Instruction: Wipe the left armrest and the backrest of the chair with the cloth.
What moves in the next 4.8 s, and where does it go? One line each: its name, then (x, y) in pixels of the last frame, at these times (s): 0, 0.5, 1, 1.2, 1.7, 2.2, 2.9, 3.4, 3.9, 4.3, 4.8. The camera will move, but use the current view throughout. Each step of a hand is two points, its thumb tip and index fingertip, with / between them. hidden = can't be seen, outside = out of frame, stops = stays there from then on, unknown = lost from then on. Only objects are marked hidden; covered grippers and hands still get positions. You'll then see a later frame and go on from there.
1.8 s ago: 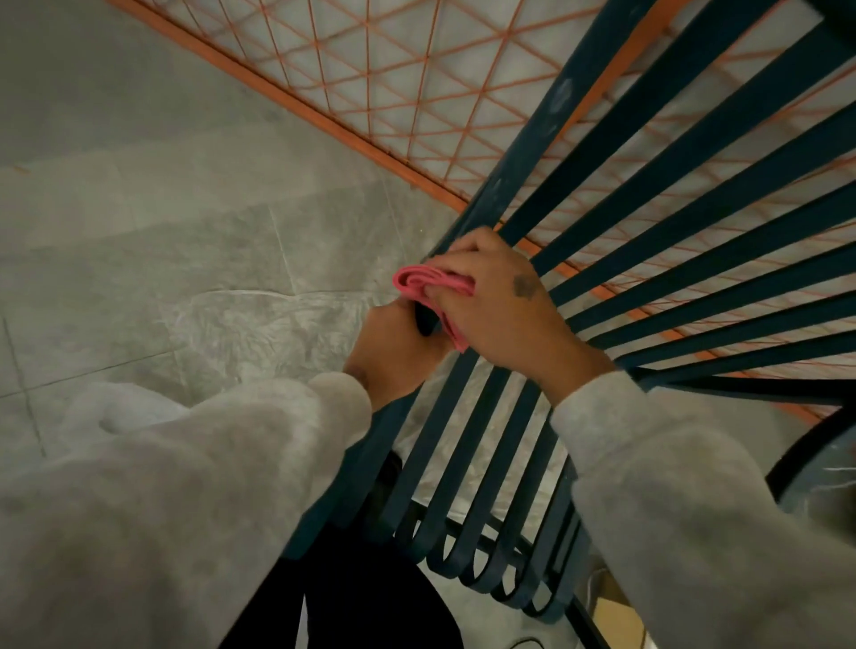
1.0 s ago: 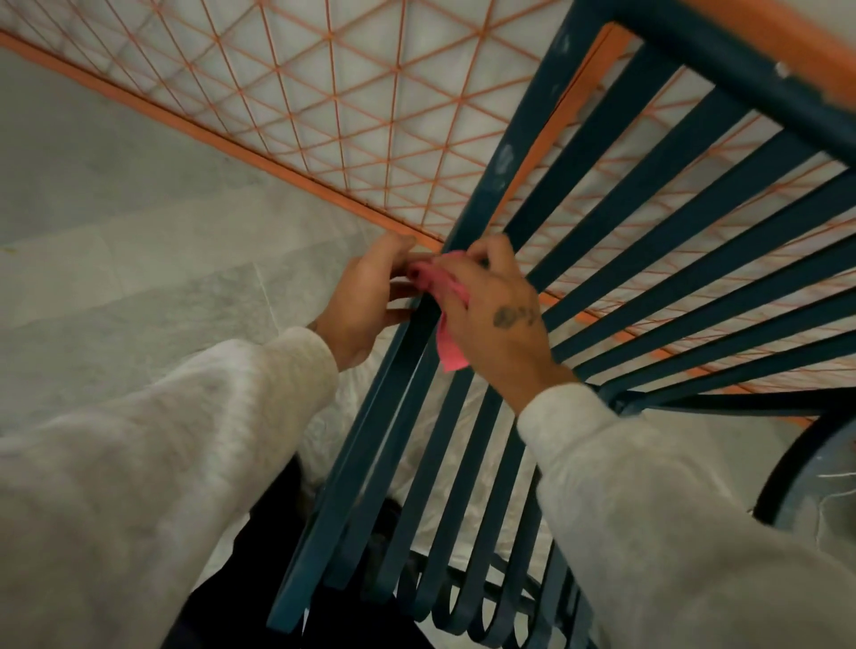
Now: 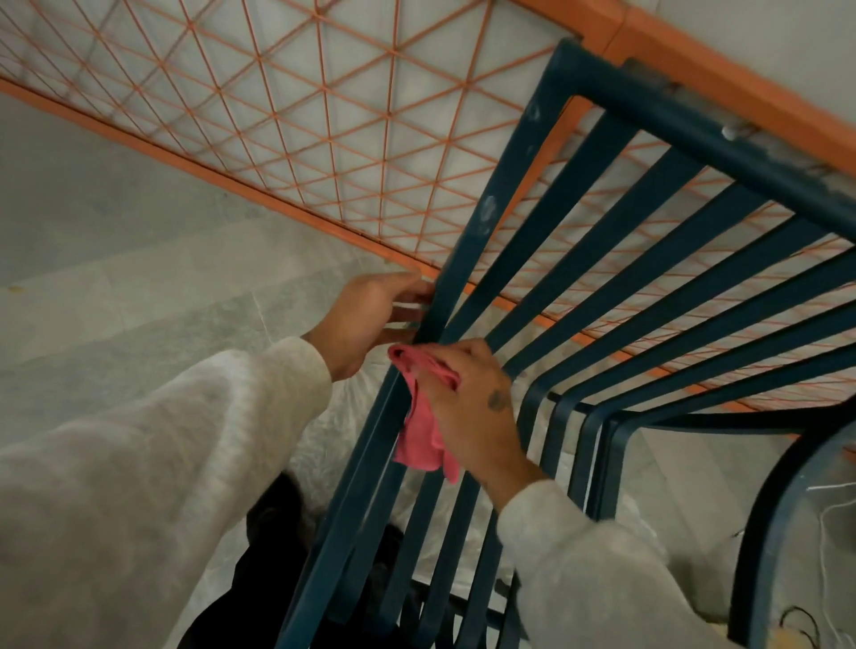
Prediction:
pink cloth: (423, 401) (481, 201) (481, 206) (440, 290) (546, 63) (536, 85) (496, 167) (378, 441) (313, 584) (294, 607) (285, 634)
left hand: (421, 269)/(441, 291) (444, 157)/(479, 206) (447, 147)/(485, 214) (455, 152)/(489, 216) (473, 53)/(528, 137) (470, 61)/(520, 150) (472, 86)/(511, 181) (355, 340)/(401, 376) (281, 503)/(336, 521) (245, 561)/(305, 593) (250, 558)/(304, 598)
right hand: (419, 359)/(417, 336) (483, 224)/(488, 176) (485, 221)/(485, 182) (443, 293)/(427, 266) (550, 95)/(550, 54) (555, 120)/(544, 78) (505, 191)/(495, 158) (375, 461)/(364, 424) (325, 607)/(300, 572) (301, 636)/(277, 614) outside/(262, 644)

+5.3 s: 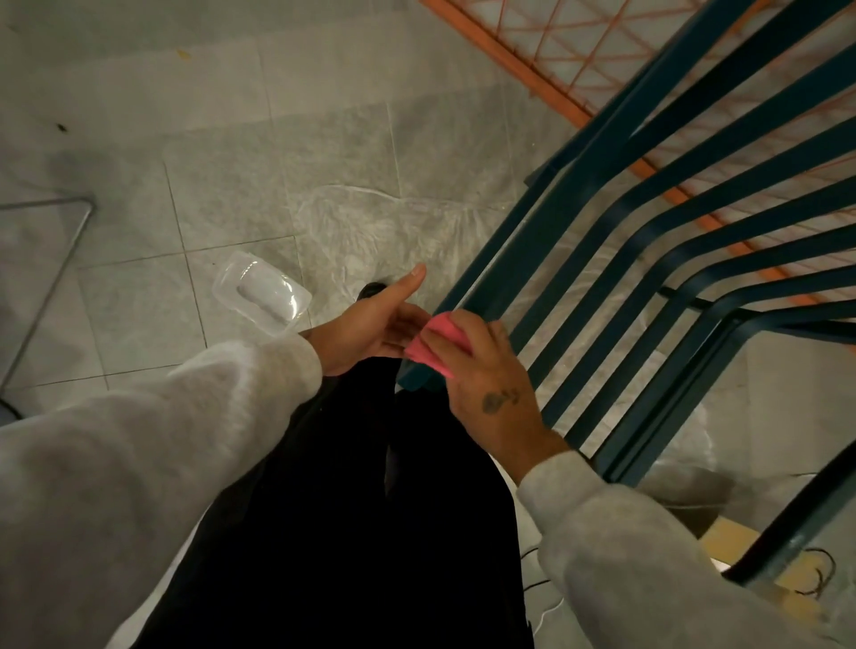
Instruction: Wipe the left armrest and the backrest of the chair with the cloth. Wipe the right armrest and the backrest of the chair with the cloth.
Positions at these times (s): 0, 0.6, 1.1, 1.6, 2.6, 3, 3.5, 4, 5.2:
pink cloth: (436, 343) (468, 311) (620, 270) hidden outside outside outside outside outside
left hand: (424, 269)/(439, 336) (445, 241)/(463, 306) (572, 205)/(571, 229) unknown
right hand: (444, 365)/(425, 336) (468, 333)/(460, 295) (626, 273)/(629, 214) unknown

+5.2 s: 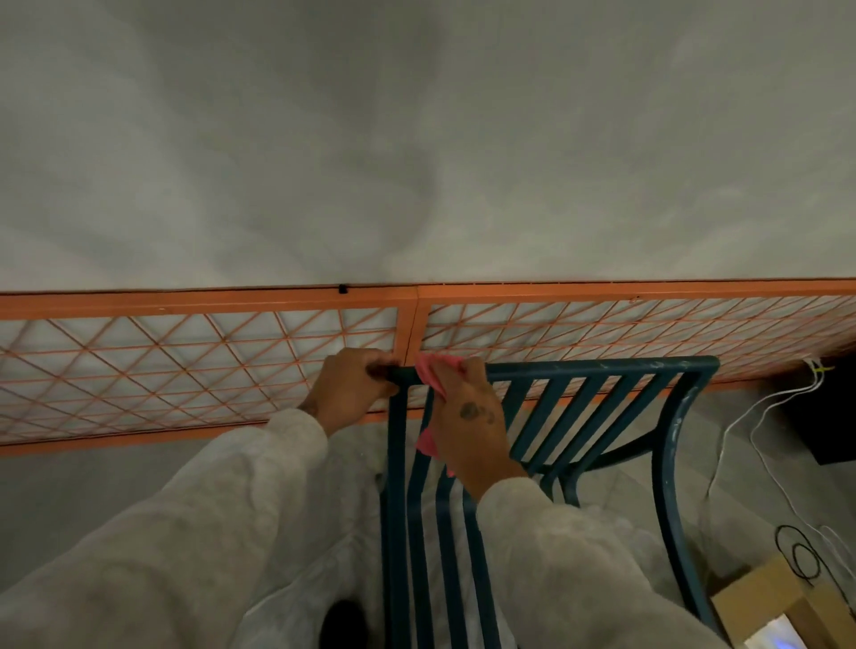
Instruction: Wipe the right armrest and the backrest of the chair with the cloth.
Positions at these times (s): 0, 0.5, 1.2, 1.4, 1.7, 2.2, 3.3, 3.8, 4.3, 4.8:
pink cloth: (433, 379) (492, 360) (482, 364) (404, 378) (449, 435) (578, 461) (528, 397) (530, 398) (537, 367) (536, 381)
left hand: (395, 388)/(402, 360) (396, 391)/(399, 367) (395, 392)/(398, 371) (400, 386)/(395, 380) (407, 387)/(415, 372) (503, 385)/(513, 377) (511, 369)/(514, 372) stops
right hand: (436, 411)/(430, 362) (506, 382)/(495, 353) (490, 392)/(483, 351) (415, 413)/(398, 363) (456, 408)/(446, 383) (588, 436)/(584, 414) (526, 397)/(532, 361) (543, 385)/(533, 357) (541, 380)/(525, 353) (541, 403)/(534, 355)

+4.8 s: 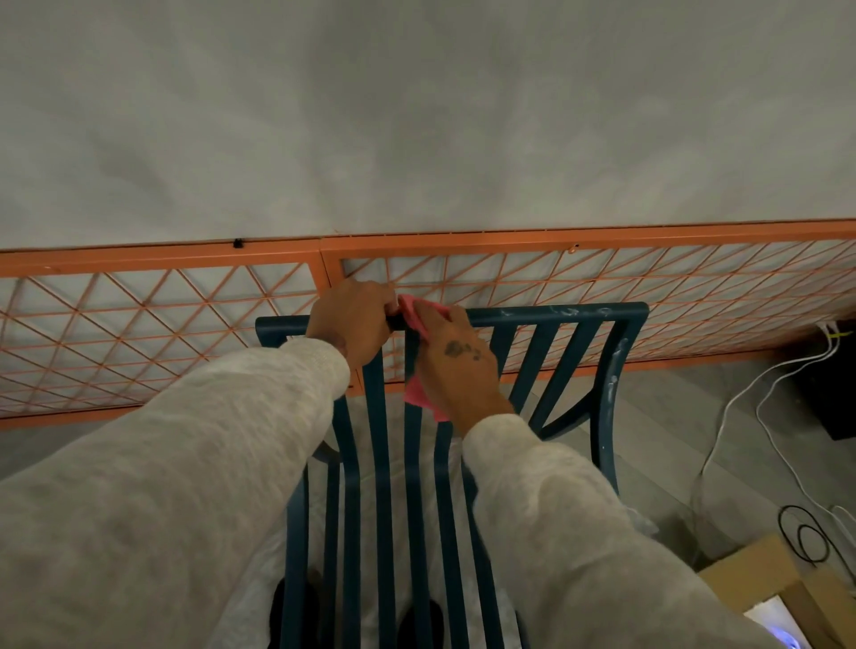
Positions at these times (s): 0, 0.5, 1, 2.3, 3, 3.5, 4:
pink cloth: (419, 329) (424, 328) (446, 333) (525, 319) (476, 345) (486, 328) (536, 332)
left hand: (387, 314)/(395, 315) (390, 313)/(396, 312) (390, 314)/(397, 309) (456, 316)/(456, 313) (455, 314)/(458, 314) (457, 315)/(462, 310) (460, 315)/(462, 304)
right hand: (424, 353)/(417, 301) (435, 340)/(423, 300) (455, 336)/(450, 299) (535, 327)/(534, 301) (488, 339)/(485, 300) (504, 333)/(489, 301) (548, 330)/(544, 304)

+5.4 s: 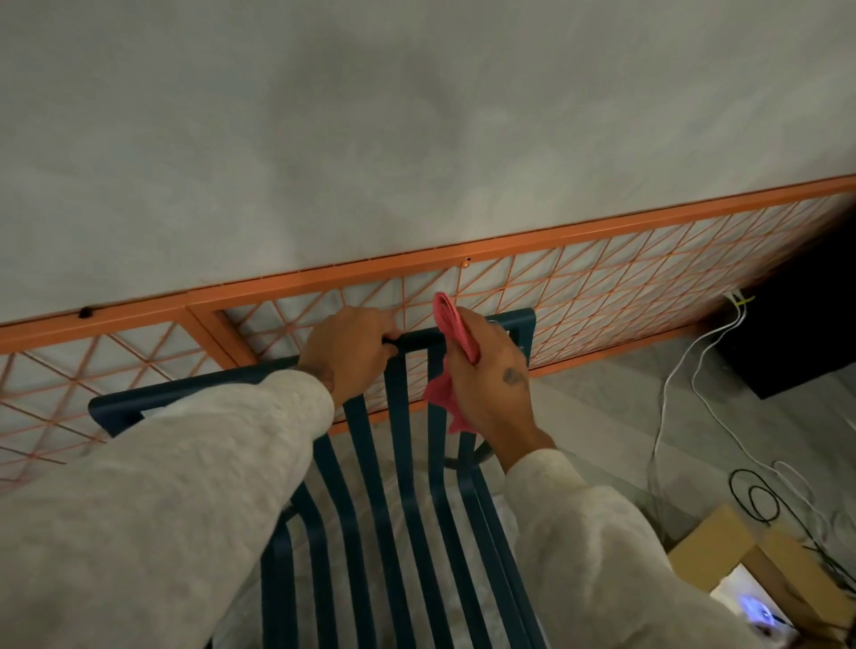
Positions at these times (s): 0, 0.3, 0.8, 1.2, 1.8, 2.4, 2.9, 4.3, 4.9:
pink cloth: (453, 351) (409, 363) (444, 334) (433, 327) (411, 338) (456, 340) (442, 344) (468, 326) (447, 322)
left hand: (394, 339)/(400, 330) (393, 336)/(408, 337) (396, 337)/(399, 332) (395, 341)/(398, 333) (390, 336)/(395, 343) (395, 340)/(393, 330) (395, 342)/(394, 334) (434, 336)/(431, 335) (435, 338)/(433, 336)
right hand: (456, 335)/(454, 302) (414, 345)/(407, 326) (449, 343)/(447, 315) (440, 324)/(443, 328) (405, 360)/(406, 326) (457, 357)/(465, 318) (440, 366)/(449, 319) (472, 362)/(468, 311) (467, 337)/(454, 315)

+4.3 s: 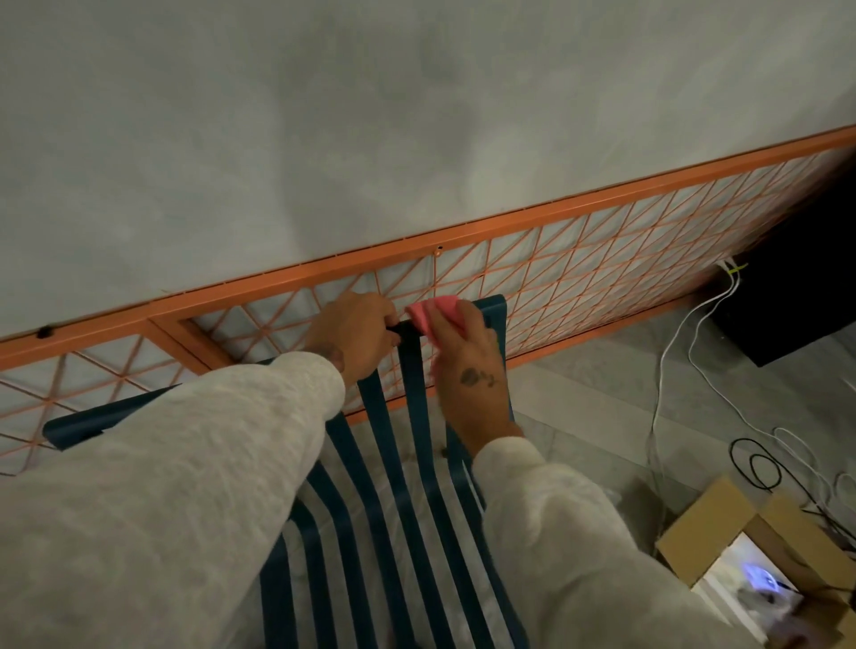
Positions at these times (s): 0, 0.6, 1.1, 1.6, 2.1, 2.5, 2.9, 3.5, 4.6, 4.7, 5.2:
pink cloth: (435, 317) (413, 314) (429, 396) outside outside outside (570, 415) (495, 361) (485, 344) (487, 366) (497, 383)
left hand: (399, 331)/(397, 330) (400, 333)/(399, 330) (367, 351)/(379, 332) outside/(136, 607) outside (375, 579)/(387, 515) (450, 374)/(458, 339) (419, 363)/(429, 290) (421, 375)/(426, 292) (421, 374)/(427, 291) (429, 375)/(429, 293)
right hand: (442, 354)/(433, 302) (435, 328)/(421, 307) (448, 378)/(412, 343) outside/(380, 608) unknown

